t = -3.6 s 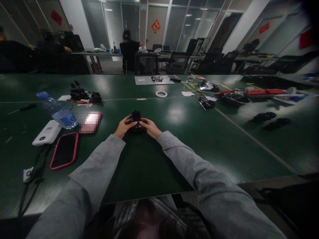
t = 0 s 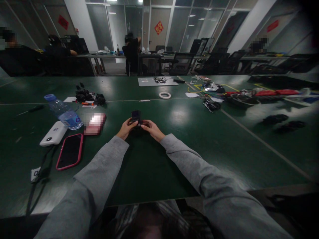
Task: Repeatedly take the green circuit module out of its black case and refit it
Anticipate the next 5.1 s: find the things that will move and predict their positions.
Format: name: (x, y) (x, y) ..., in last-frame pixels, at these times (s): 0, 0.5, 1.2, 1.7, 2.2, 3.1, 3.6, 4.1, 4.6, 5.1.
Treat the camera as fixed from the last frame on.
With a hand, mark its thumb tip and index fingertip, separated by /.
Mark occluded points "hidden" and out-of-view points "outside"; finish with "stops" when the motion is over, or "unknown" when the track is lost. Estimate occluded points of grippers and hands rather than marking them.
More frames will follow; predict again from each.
black plastic case: (137, 120) (136, 119) (132, 125) (137, 128) (137, 131) (139, 131) (138, 130) (134, 126) (132, 127) (136, 133)
green circuit module with small screen: (137, 119) (135, 122) (133, 125) (139, 128) (142, 131) (144, 130) (146, 130) (151, 125) (156, 124) (156, 125)
left hand: (137, 122)/(136, 118) (136, 121)/(137, 119) (127, 116)/(139, 120) (134, 118)/(140, 118) (139, 122)/(141, 118) (141, 124)/(142, 119) (138, 121)/(139, 117) (131, 117)/(136, 118) (127, 117)/(134, 118) (134, 122)/(136, 118)
right hand: (142, 126)/(142, 122) (142, 124)/(139, 125) (137, 132)/(138, 122) (142, 126)/(143, 124) (148, 121)/(147, 128) (146, 123)/(146, 128) (151, 120)/(149, 126) (157, 118)/(149, 121) (156, 118)/(152, 122) (156, 118)/(152, 122)

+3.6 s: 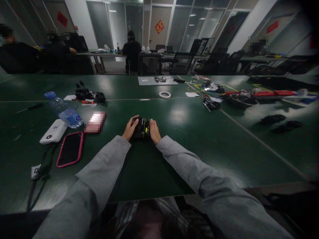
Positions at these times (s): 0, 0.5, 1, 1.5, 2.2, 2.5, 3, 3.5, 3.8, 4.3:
black plastic case: (139, 128) (135, 124) (133, 125) (137, 131) (156, 150) (156, 150) (156, 150) (156, 150) (156, 150) (151, 148)
green circuit module with small screen: (146, 128) (151, 124) (156, 123) (156, 124) (154, 126) (156, 129) (156, 132) (156, 131) (140, 119) (135, 121)
left hand: (139, 120)/(139, 116) (131, 116)/(136, 116) (127, 115)/(135, 116) (135, 121)/(136, 116) (142, 125)/(142, 116) (148, 131)/(146, 116) (152, 135)/(155, 125) (151, 134)/(152, 124) (138, 125)/(135, 118) (133, 126)/(131, 120)

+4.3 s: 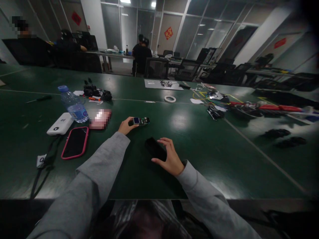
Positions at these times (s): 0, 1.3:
black plastic case: (156, 149) (226, 134)
right hand: (155, 158)/(158, 141) (163, 133)/(166, 124)

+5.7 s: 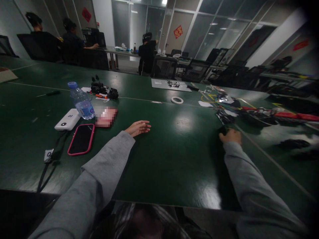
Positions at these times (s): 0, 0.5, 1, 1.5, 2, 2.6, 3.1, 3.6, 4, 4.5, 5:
black plastic case: (224, 132) (158, 129) (157, 130) (155, 129) (153, 128) (152, 127) (151, 128) (151, 129) (150, 129) (170, 120) (159, 128)
green circuit module with small screen: hidden (158, 129) (157, 130) (155, 129) (153, 128) (152, 127) (151, 128) stops
left hand: (146, 124)/(148, 123) (129, 112)/(136, 114) (151, 124)/(150, 122) (150, 122)/(148, 121) (150, 123)/(149, 121) (141, 117)/(149, 122) (144, 118)/(155, 125) (144, 118)/(155, 125) (143, 118)/(153, 124) stops
right hand: (213, 129)/(219, 125) (163, 128)/(159, 125) (162, 128)/(157, 128) (162, 129)/(157, 126) (152, 136)/(157, 126) (152, 132)/(155, 124) (152, 132)/(154, 124) (145, 137)/(156, 124) (150, 135)/(156, 123) (168, 128)/(176, 117) (159, 132)/(162, 122)

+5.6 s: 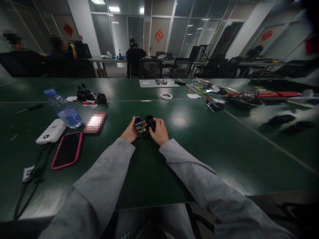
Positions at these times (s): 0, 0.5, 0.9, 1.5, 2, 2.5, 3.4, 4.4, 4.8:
black plastic case: (151, 123) (151, 124) (152, 124) (152, 113) (150, 116) (151, 117) (151, 117) (152, 118) (151, 119)
right hand: (151, 127)/(153, 118) (152, 129)/(155, 119) (152, 129)/(155, 119) (153, 120)/(157, 110) (151, 122)/(153, 113) (152, 121)/(154, 114) stops

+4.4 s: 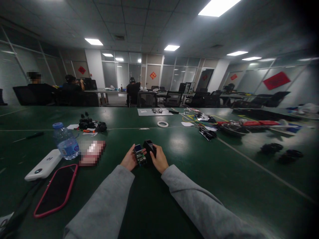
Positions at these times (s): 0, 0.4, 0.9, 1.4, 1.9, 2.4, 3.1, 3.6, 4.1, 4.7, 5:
green circuit module with small screen: (140, 154) (140, 154) (140, 154) (140, 154) (141, 153) (143, 148) (143, 148) (144, 149) (143, 151) (136, 154) (135, 154)
left hand: (135, 144)/(142, 147) (135, 144)/(142, 147) (134, 144)/(142, 148) (134, 144)/(143, 149) (134, 144)/(141, 149) (137, 147)/(140, 146) (140, 151)/(137, 146) (142, 152)/(138, 148) (139, 146)/(143, 148) (127, 144)/(139, 148) (126, 144)/(138, 149)
right hand: (152, 152)/(153, 145) (151, 153)/(151, 146) (149, 153)/(150, 147) (152, 152)/(152, 146) (140, 166)/(140, 154) (148, 155)/(148, 146) (148, 156)/(147, 147) (144, 159)/(148, 147) (146, 159)/(142, 150) (140, 166)/(140, 152) (140, 166)/(141, 153)

